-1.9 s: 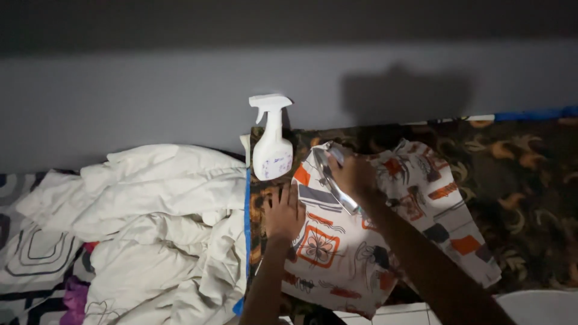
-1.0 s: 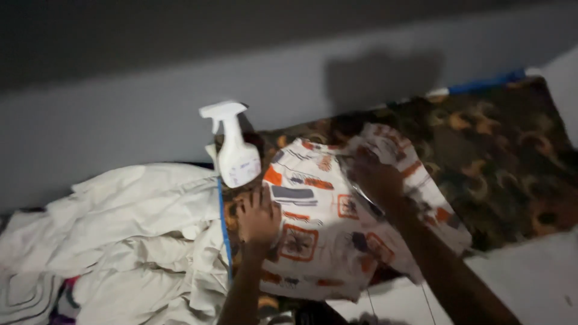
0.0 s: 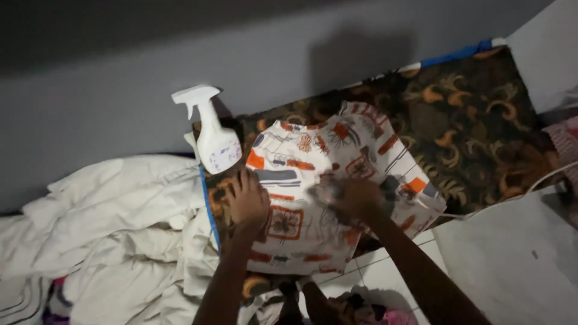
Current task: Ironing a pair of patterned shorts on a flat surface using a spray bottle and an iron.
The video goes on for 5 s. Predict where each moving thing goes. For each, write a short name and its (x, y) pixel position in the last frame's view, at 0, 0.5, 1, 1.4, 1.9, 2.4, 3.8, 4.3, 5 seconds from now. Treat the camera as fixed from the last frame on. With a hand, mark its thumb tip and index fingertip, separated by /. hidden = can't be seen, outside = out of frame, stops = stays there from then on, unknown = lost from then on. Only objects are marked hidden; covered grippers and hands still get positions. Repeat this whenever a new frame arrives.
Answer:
clothes iron: (348, 196) (350, 210) (371, 199) (391, 186) (391, 176) (386, 175) (318, 229) (290, 237) (282, 220)
left hand: (263, 189)/(250, 169) (276, 199)/(261, 179) (288, 194)/(271, 178) (307, 197)/(284, 168) (308, 194)/(285, 167) (308, 191)/(284, 168) (240, 238)/(227, 218) (228, 252)/(220, 260) (227, 256)/(221, 263)
right hand: (320, 204)/(336, 195) (310, 219)/(336, 211) (340, 209)/(353, 194) (359, 196)/(361, 181) (365, 181)/(367, 173) (362, 172)/(377, 179) (286, 225)/(294, 215) (265, 253)/(277, 237) (267, 244)/(284, 231)

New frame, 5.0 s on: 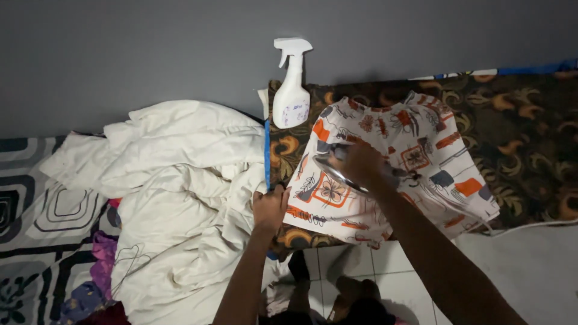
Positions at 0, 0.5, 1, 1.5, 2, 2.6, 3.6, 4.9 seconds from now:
clothes iron: (350, 168) (348, 165) (357, 156) (361, 170) (416, 162) (445, 192) (434, 141) (411, 115)
left hand: (290, 190)/(282, 196) (287, 187)/(280, 193) (291, 184)/(284, 189) (294, 183)/(286, 187) (346, 173)/(341, 155) (368, 164)/(352, 144) (357, 128)/(345, 105) (368, 112)/(366, 89)
right hand: (332, 186)/(348, 180) (330, 149)/(346, 150) (331, 159)/(338, 154) (342, 192)/(349, 172) (397, 146)/(409, 146) (431, 207)/(433, 190) (409, 145)/(413, 131) (401, 90)/(413, 98)

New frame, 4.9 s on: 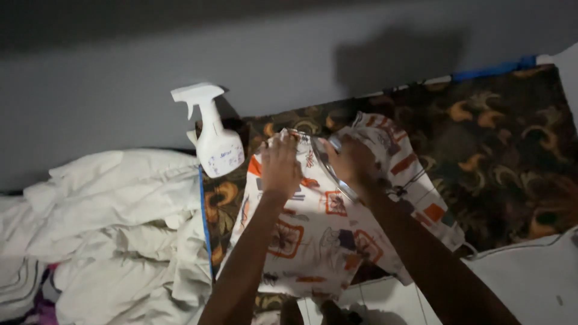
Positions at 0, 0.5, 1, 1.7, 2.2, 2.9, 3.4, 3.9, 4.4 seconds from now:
clothes iron: (340, 169) (350, 163) (362, 152) (338, 171) (293, 158) (319, 231) (365, 244) (402, 256) (423, 242)
left hand: (296, 166)/(291, 140) (301, 166)/(296, 144) (301, 163)/(293, 141) (267, 172)/(264, 152) (252, 177)/(248, 156) (250, 215)/(245, 190) (274, 242)/(258, 214) (317, 245)/(293, 225) (335, 241)/(315, 212)
right hand: (323, 143)/(342, 146) (333, 155)/(341, 140) (337, 142)/(347, 130) (325, 150)/(341, 150) (274, 133)/(291, 141) (300, 256)/(299, 234) (344, 244)/(357, 228) (382, 254)/(393, 246) (403, 231)/(419, 236)

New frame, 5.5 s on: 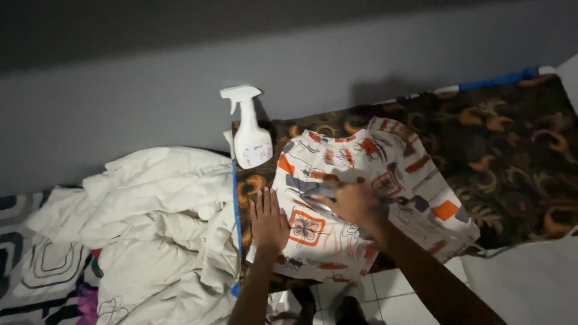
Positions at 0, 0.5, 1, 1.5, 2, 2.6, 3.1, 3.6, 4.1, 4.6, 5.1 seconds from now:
clothes iron: (343, 198) (325, 207) (320, 228) (326, 234) (324, 227) (313, 190) (307, 179) (305, 180) (287, 241) (314, 286) (422, 245)
left hand: (281, 210)/(270, 190) (270, 213)/(262, 221) (265, 212)/(260, 216) (263, 214)/(257, 217) (265, 215)/(257, 220) (265, 214)/(258, 221) (264, 218)/(256, 223) (260, 224)/(252, 230) (244, 277)/(236, 280) (245, 313)/(241, 308) (319, 242)/(316, 235)
right hand: (315, 198)/(331, 184) (305, 215)/(309, 194) (303, 251)/(303, 228) (308, 267)/(304, 239) (306, 251)/(308, 225) (290, 177)/(306, 171) (289, 154)/(299, 161) (285, 161)/(297, 155) (265, 234)/(275, 219) (295, 295)/(294, 275) (402, 215)/(416, 217)

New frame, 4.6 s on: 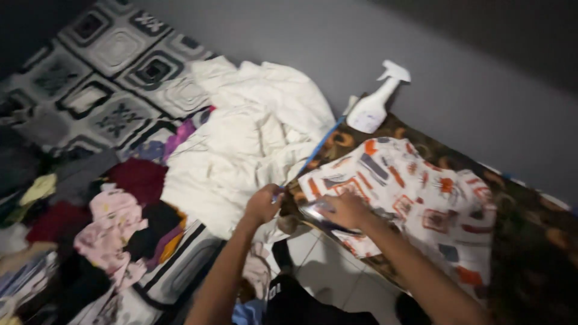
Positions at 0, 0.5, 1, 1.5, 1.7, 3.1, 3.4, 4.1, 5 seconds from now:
clothes iron: (339, 215) (440, 259) (506, 290) (545, 304) (539, 300) (393, 200) (366, 192) (357, 179) (367, 184)
left hand: (283, 194)/(281, 191) (363, 194)/(363, 189) (435, 234)/(451, 227) (477, 256)/(507, 231) (481, 259)/(509, 232) (323, 182)/(308, 169) (312, 189)/(302, 182) (309, 187)/(300, 179) (323, 195)/(320, 164)
right hand: (323, 209)/(330, 200) (442, 225)/(451, 239) (513, 268)/(515, 283) (546, 280)/(555, 295) (519, 272)/(537, 284) (372, 201)/(380, 191) (351, 179)/(363, 176) (345, 159)/(357, 161) (359, 172)/(366, 166)

